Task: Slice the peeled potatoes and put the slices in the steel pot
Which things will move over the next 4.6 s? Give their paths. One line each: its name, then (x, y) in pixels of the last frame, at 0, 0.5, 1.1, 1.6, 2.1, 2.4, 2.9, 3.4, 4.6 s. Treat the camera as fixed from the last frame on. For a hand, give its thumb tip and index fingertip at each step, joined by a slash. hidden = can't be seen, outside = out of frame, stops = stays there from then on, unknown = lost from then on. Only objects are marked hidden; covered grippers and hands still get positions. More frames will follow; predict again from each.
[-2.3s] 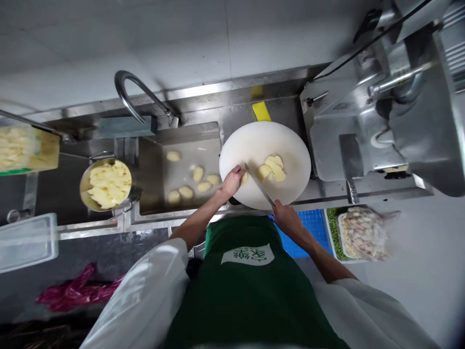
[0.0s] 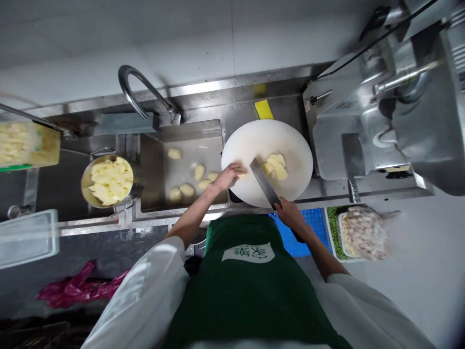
kitchen cleaver: (265, 183) (262, 187) (258, 185) (256, 185) (256, 185) (256, 185) stops
left hand: (238, 177)/(247, 173) (246, 179)/(248, 179) (248, 179)/(252, 182) (247, 179)/(250, 181) (247, 179)/(249, 181) (246, 179)/(248, 181) (245, 181)/(248, 180) stops
right hand: (277, 204)/(278, 205) (273, 208)/(274, 209) (273, 209)/(274, 211) (270, 208)/(272, 211) stops

